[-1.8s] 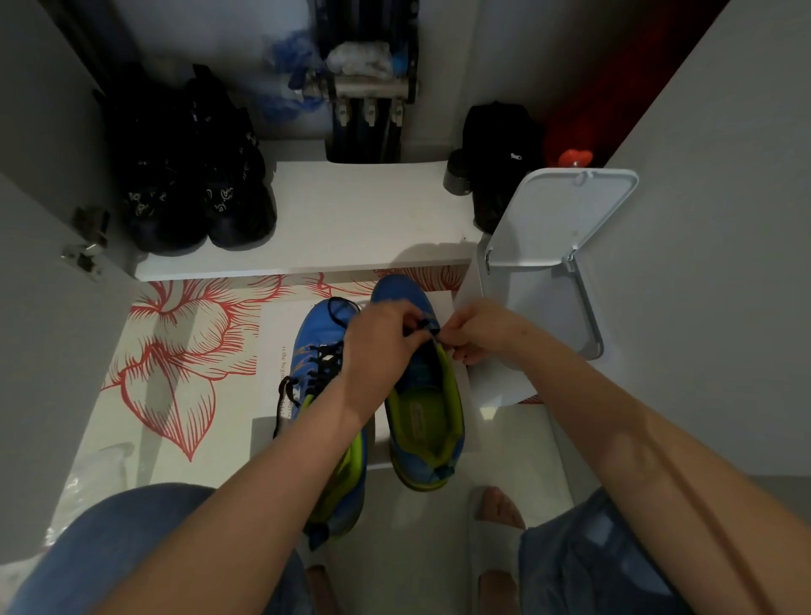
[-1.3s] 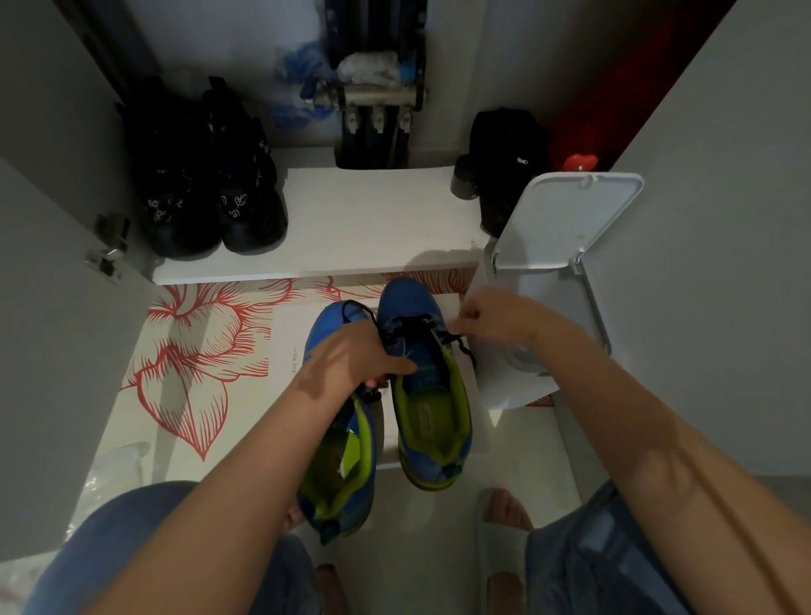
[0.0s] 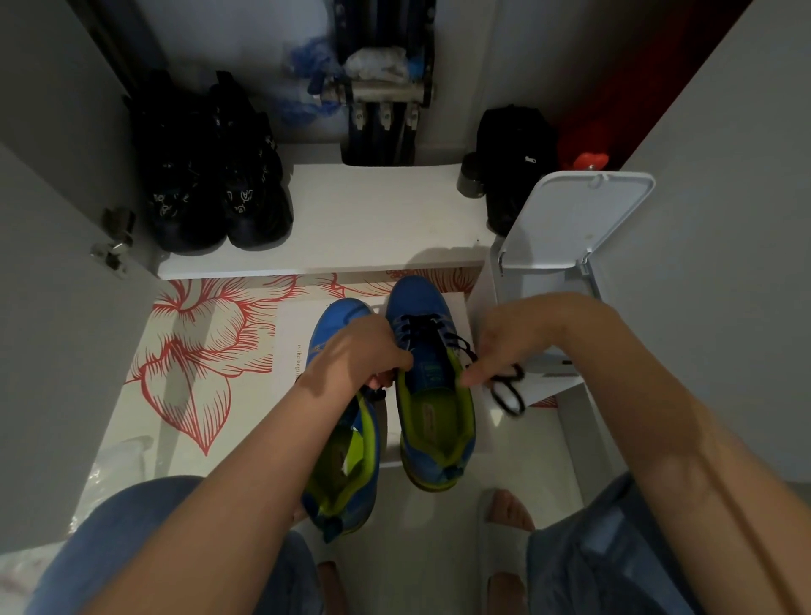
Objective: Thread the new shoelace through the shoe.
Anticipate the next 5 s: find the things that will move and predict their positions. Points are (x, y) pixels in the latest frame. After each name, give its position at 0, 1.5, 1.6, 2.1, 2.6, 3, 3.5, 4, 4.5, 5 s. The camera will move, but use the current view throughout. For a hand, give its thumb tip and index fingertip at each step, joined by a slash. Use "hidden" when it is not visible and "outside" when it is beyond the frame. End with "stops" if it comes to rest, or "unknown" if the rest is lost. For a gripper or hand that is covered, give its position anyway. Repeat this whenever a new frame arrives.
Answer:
black shoelace: (469, 353) (437, 281) (449, 290) (437, 304) (463, 330) (411, 334) (406, 333) (402, 333) (387, 290) (388, 282)
left hand: (409, 364)/(397, 369) (432, 275)/(446, 273) (412, 275)/(417, 267) (431, 280)/(411, 260) (421, 334)/(398, 337) (417, 317)/(412, 334) (418, 347)/(404, 353) (415, 322)/(419, 335) (340, 247)/(352, 246) (410, 338)/(405, 340)
right hand: (460, 379)/(499, 375) (428, 228)/(412, 216) (433, 242)/(414, 252) (420, 265)/(421, 271) (429, 274)/(426, 282) (417, 348)/(418, 351) (419, 345)/(420, 353) (413, 342)/(412, 351) (391, 332)/(389, 326) (406, 196)/(386, 200)

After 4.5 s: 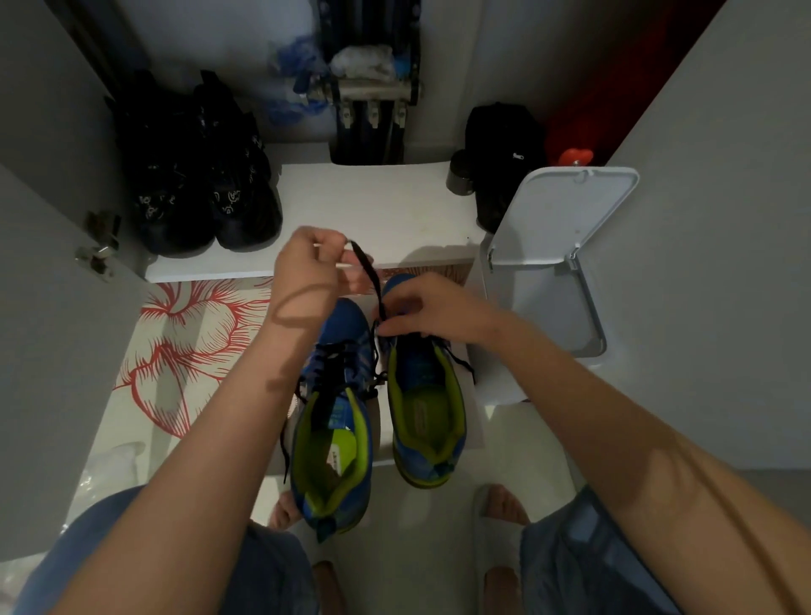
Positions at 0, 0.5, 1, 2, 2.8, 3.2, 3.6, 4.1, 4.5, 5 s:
black shoelace: (376, 289) (376, 281) (387, 277) (429, 333) (437, 342) (435, 342) (438, 338) (450, 329) (456, 344) (469, 367)
left hand: (328, 247)/(340, 245) (400, 336)/(396, 338) (369, 267)/(390, 281) (432, 345)/(431, 344) (443, 359)/(430, 338) (436, 354)/(428, 334) (433, 347)/(435, 324) (415, 361)/(374, 303) (408, 359)/(386, 363) (404, 360)/(384, 366)
right hand: (381, 331)/(379, 325) (392, 195)/(371, 198) (381, 244)/(369, 260) (458, 359)/(458, 358) (454, 359)/(454, 355) (455, 358)/(454, 356) (450, 350)/(454, 354) (465, 274)/(461, 278) (452, 334)/(476, 340) (469, 362)/(498, 380)

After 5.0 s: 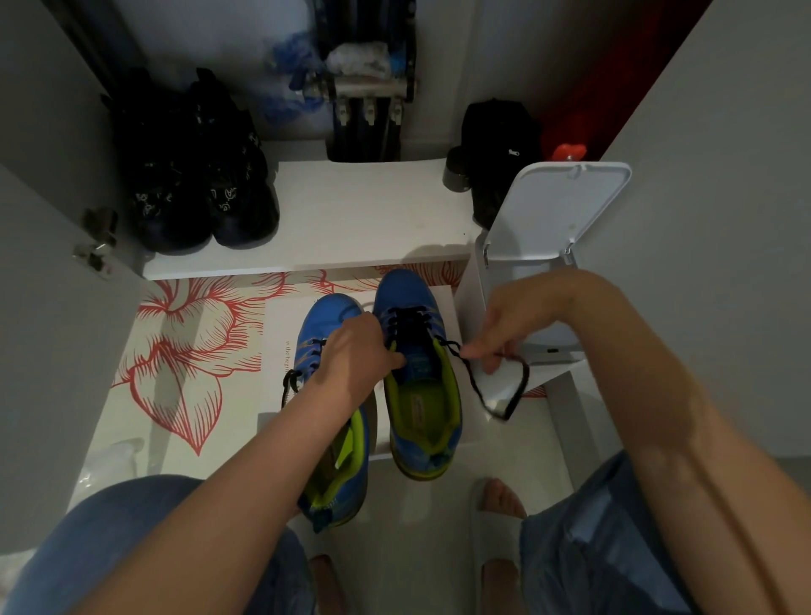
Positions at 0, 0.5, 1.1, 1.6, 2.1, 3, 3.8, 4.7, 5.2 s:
black shoelace: (464, 360) (439, 338) (444, 326) (432, 311) (424, 259) (437, 327) (403, 328) (394, 329) (372, 312)
left hand: (400, 354)/(380, 360) (388, 347)/(380, 355) (387, 347)/(383, 359) (379, 325)/(380, 335) (405, 275)/(419, 285) (402, 296)/(375, 270) (383, 355)/(377, 357) (410, 339)/(405, 365) (343, 289)/(351, 285)
right hand: (464, 355)/(492, 372) (450, 350)/(457, 350) (452, 327)/(458, 330) (416, 259)/(435, 289) (447, 225)/(435, 233) (391, 326)/(370, 289) (407, 338)/(406, 338) (395, 341)/(396, 346) (401, 305)/(390, 293)

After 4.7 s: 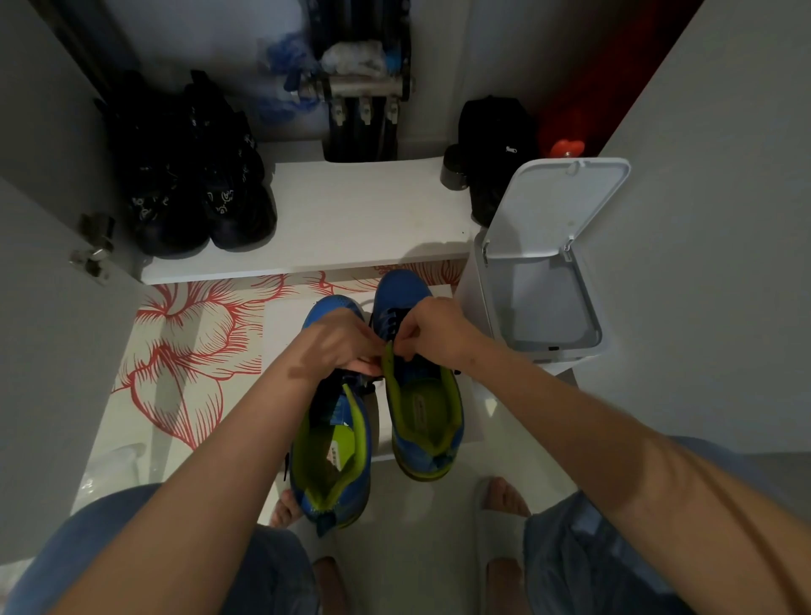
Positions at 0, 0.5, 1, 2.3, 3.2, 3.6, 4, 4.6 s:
black shoelace: (394, 330) (372, 313) (372, 279) (372, 322) (432, 336) (436, 334) (443, 340) (442, 349)
left hand: (410, 340)/(406, 366) (342, 291)/(350, 287) (395, 338)/(385, 349) (395, 275)/(408, 287) (436, 342)/(439, 329) (440, 344)/(434, 317) (442, 349)/(439, 318) (344, 334)/(335, 318)
right hand: (395, 342)/(396, 347) (400, 306)/(390, 294) (390, 191)/(371, 192) (407, 334)/(429, 342) (449, 368)/(447, 364) (450, 357)/(452, 358) (451, 343)/(451, 359) (467, 356)/(487, 375)

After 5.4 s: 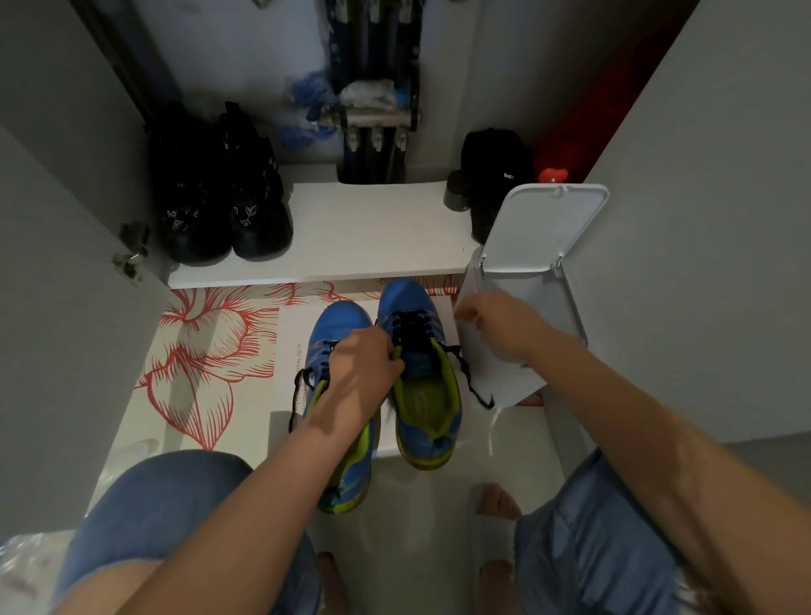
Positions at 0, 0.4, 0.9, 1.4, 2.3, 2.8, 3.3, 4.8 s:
black shoelace: (449, 350) (436, 351) (437, 353) (437, 353) (397, 338) (415, 331) (401, 343) (399, 338)
left hand: (393, 351)/(385, 358) (385, 354)/(378, 366) (388, 355)/(379, 364) (389, 358)/(378, 364) (388, 303)/(393, 316) (405, 313)/(410, 315) (383, 361)/(381, 364) (378, 362)/(382, 372)
right hand: (479, 316)/(458, 306) (461, 341)/(440, 341) (448, 364)/(442, 359) (440, 337)/(444, 334) (404, 333)/(398, 332) (400, 314)/(395, 305) (411, 359)/(403, 359) (398, 356)/(396, 348)

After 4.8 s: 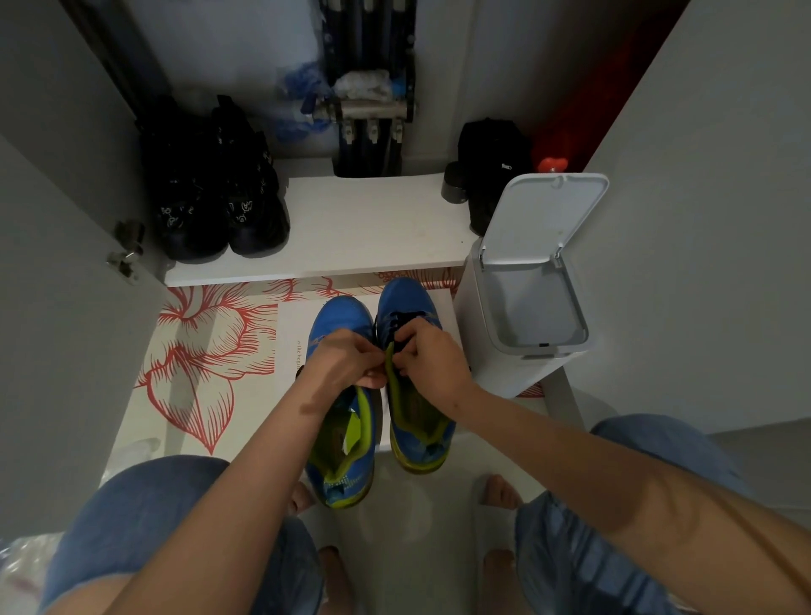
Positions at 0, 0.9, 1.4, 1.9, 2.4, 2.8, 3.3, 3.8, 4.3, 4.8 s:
black shoelace: (399, 332) (403, 342) (390, 337) (332, 313) (390, 329) (377, 300) (411, 281) (428, 311) (422, 328) (422, 330)
left hand: (379, 357)/(383, 367) (375, 351)/(385, 356) (359, 340)/(365, 339) (245, 252)/(255, 242) (353, 259)/(359, 250) (375, 228)/(395, 227) (407, 218)/(412, 204) (378, 286)/(377, 286) (407, 342)/(411, 339) (403, 335)/(410, 330)
right hand: (399, 350)/(397, 343) (408, 357)/(405, 342) (377, 358)/(379, 323) (375, 372)/(385, 345) (450, 375)/(442, 354) (424, 303)/(442, 329) (399, 246)/(413, 273) (440, 247)/(444, 262) (412, 322)/(415, 320) (424, 316)/(429, 323)

